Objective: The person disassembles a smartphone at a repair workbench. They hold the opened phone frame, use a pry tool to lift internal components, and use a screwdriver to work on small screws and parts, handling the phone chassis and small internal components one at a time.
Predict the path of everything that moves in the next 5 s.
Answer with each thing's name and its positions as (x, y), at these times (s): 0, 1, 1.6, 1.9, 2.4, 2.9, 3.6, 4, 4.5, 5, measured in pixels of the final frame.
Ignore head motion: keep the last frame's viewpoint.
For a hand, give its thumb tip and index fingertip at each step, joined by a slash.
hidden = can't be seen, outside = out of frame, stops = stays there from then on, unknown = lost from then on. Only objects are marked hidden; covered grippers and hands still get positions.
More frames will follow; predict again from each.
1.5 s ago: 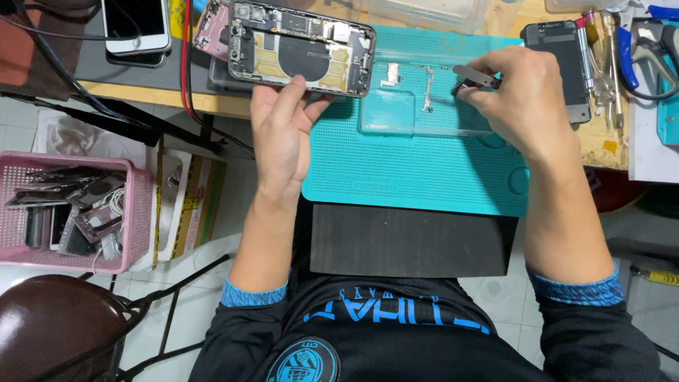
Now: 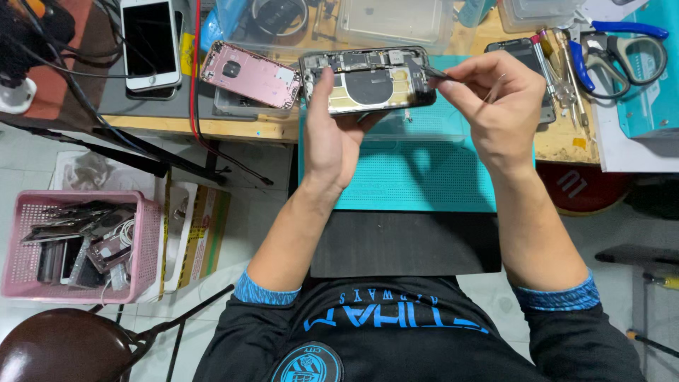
opened phone chassis: (367, 81) (401, 94) (395, 122) (408, 131) (401, 129) (398, 134) (405, 139) (403, 140) (398, 140) (398, 138)
small black and silver phone module: hidden (434, 88) (434, 90) (412, 89) (407, 91) (408, 94) (394, 96) stops
metal tweezers: (439, 74) hidden hidden hidden (434, 126) (431, 137) (417, 140) (413, 139) (424, 118) (416, 131)
left hand: (325, 70)/(364, 60) (358, 98)/(375, 62) (380, 134)/(389, 87) (405, 107)/(408, 87) (402, 102)/(403, 85) (383, 83)/(400, 85) (381, 90)/(405, 91) (382, 92)/(404, 92) (393, 107)/(405, 97) (393, 106)/(404, 94)
right hand: (447, 86)/(457, 78) (448, 79)/(457, 67) (439, 88)/(446, 78) (422, 85)/(433, 79) (416, 101)/(417, 83) (418, 104)/(423, 100) (408, 103)/(407, 97) (409, 102)/(404, 98) (412, 106)/(413, 98) (406, 101)/(415, 96)

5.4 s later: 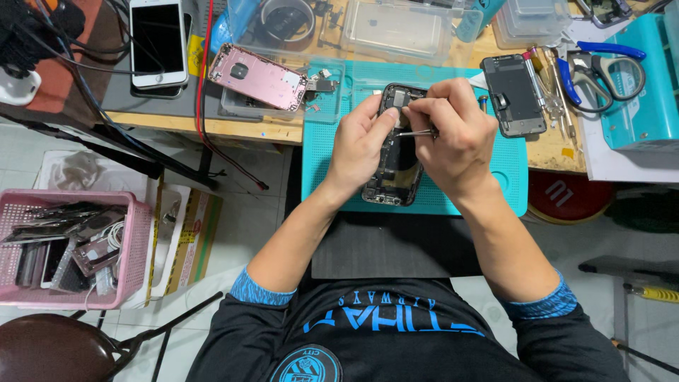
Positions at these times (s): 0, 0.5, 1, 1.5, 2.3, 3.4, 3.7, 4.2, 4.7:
opened phone chassis: (397, 145) (395, 150) (393, 150) (392, 150) (391, 150) (383, 114) (406, 110) (389, 79) (334, 76)
metal tweezers: (417, 133) (433, 115) (437, 104) (438, 114) (439, 114) (447, 81) (471, 69) (513, 62) (442, 103)
left hand: (396, 112)/(407, 104) (391, 116)/(402, 115) (393, 112)/(401, 114) (391, 110)/(397, 115) (388, 109)/(391, 124) (417, 128)/(398, 75) (418, 139)/(439, 83) (406, 104)/(413, 54) (350, 101)/(349, 54)
right hand: (410, 107)/(419, 105) (410, 113)/(436, 120) (404, 114)/(421, 100) (403, 115)/(415, 88) (404, 119)/(416, 96) (418, 100)/(417, 98) (435, 84)/(434, 87) (504, 68)/(495, 60) (441, 112)/(448, 106)

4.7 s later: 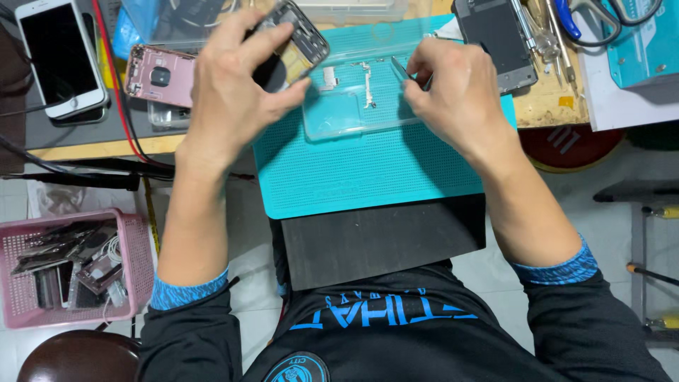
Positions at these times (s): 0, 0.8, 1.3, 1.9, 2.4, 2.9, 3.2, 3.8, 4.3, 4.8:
opened phone chassis: (271, 62) (326, 99) (312, 85) (380, 79) (266, 68) (196, 75) (226, 78) (322, 81) (326, 85) (325, 88)
small black and silver phone module: hidden (335, 69) (333, 49) (409, 47) (282, 25) (305, 32) (319, 37) (345, 45) (350, 48) (351, 52)
metal tweezers: (404, 72) (414, 91) stops
black phone display panel: (495, 42) (495, 42) (495, 42) (495, 42) (495, 42) (495, 42) (495, 42) (492, 37) (530, 1) (449, 14)
left hand: (298, 87)/(282, 31) (355, 125)/(352, 76) (336, 114)/(333, 57) (399, 114)/(410, 56) (294, 93)/(279, 38) (231, 92)/(201, 46) (259, 98)/(234, 49) (346, 108)/(342, 54) (350, 113)/(347, 56) (351, 116)/(348, 61)
right hand: (409, 80)/(416, 70) (458, 78)/(474, 70) (509, 37)/(513, 33) (532, 25)/(534, 14) (493, 41)/(500, 23) (400, 62)/(407, 48) (454, 47)/(456, 39) (478, 73)/(517, 37) (516, 21)/(540, 12) (521, 38)/(521, 31)

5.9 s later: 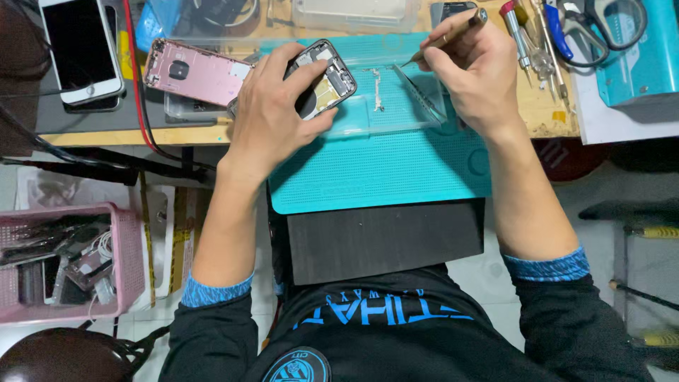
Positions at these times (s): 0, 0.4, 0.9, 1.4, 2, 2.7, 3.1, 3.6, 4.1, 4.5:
opened phone chassis: (302, 89) (314, 100) (329, 102) (343, 109) (354, 120) stops
small black and silver phone module: (323, 55) (334, 70) (352, 71) (372, 81) (386, 94) (388, 97) (389, 99) hidden hidden hidden
metal tweezers: (418, 93) (418, 93) (408, 83) (458, 99) (454, 97) (454, 97) (454, 97) hidden hidden hidden
brass precision screwdriver: (446, 38) (439, 48) (427, 73) (467, 57) (487, 38) (459, 52) (451, 60) (441, 58) stops
left hand: (328, 113)/(320, 64) (340, 128)/(334, 77) (355, 130)/(351, 77) (374, 138)/(374, 87) (384, 149)/(387, 98) (387, 155)/(389, 99) (395, 115)/(375, 91) (387, 109)/(372, 90) (384, 103)/(367, 92) (386, 103)/(367, 84)
right hand: (431, 50)/(434, 41) (423, 61)/(429, 55) (414, 91)/(423, 70) (463, 71)/(468, 66) (505, 7)/(467, 42) (446, 47)/(446, 57) (439, 63)/(439, 58) (427, 69)/(439, 46) (430, 67)/(447, 39) (431, 69)/(484, 12)

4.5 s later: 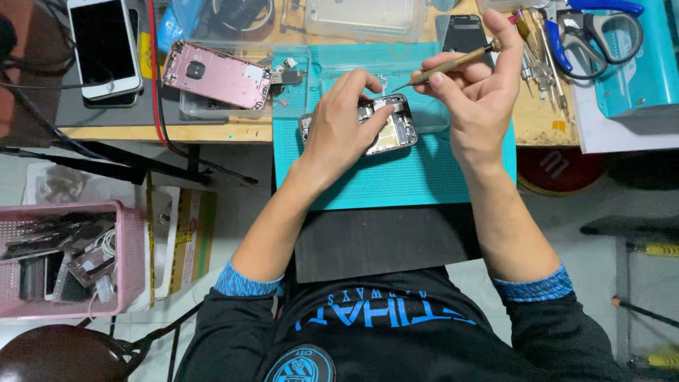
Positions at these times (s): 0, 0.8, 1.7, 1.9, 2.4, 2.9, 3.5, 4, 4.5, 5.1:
brass precision screwdriver: (450, 66) (440, 69) (441, 68) (440, 68) (438, 69) (458, 66) (469, 67) (456, 75) (433, 84) (413, 93)
left hand: (393, 108)/(374, 89) (387, 102)/(378, 89) (384, 101)/(375, 93) (384, 101)/(375, 92) (385, 100)/(375, 94) (396, 119)/(378, 96) (386, 165)/(391, 112) (383, 161)/(392, 112) (384, 161)/(393, 110) (384, 162)/(390, 116)
right hand: (436, 76)/(488, 24) (429, 80)/(477, 26) (425, 78)/(474, 28) (426, 79)/(474, 27) (425, 79)/(472, 30) (442, 77)/(496, 22) (450, 77)/(510, 26) (439, 87)/(488, 38) (418, 92)/(448, 52) (408, 96)/(406, 68)

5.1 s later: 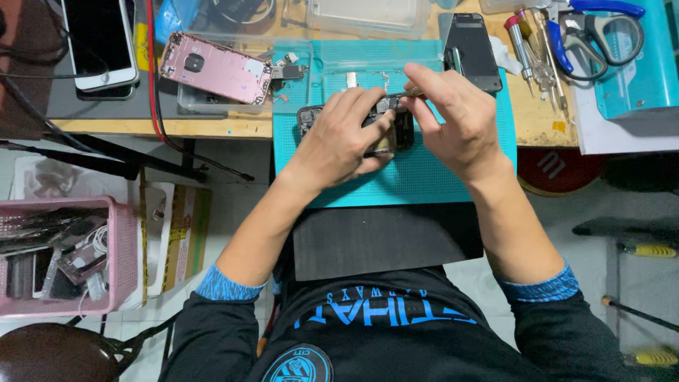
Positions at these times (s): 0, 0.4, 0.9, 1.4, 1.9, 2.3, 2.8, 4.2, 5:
opened phone chassis: (356, 125) (357, 126) (357, 125) (358, 125) (358, 122) (359, 123) (325, 95) (320, 87) (316, 83)
small black and silver phone module: hidden hidden hidden hidden hidden hidden (349, 66) (323, 57) (313, 52)
brass precision screwdriver: (416, 90) (419, 90) (424, 87) (425, 79) (418, 77) (417, 78) (480, 33) (436, 46) (422, 44)
left hand: (385, 160)/(392, 114) (381, 161)/(393, 112) (381, 159)/(392, 111) (383, 158)/(392, 109) (381, 157)/(391, 111) (385, 156)/(391, 109) (351, 120)/(341, 71) (354, 101)/(307, 41) (350, 92)/(296, 36)
right hand: (410, 94)/(411, 64) (406, 96)/(415, 64) (408, 86)/(419, 61) (409, 81)/(422, 49) (417, 80)/(417, 48) (415, 81)/(417, 34) (465, 45)/(467, 38) (428, 56)/(430, 49) (416, 55)/(419, 50)

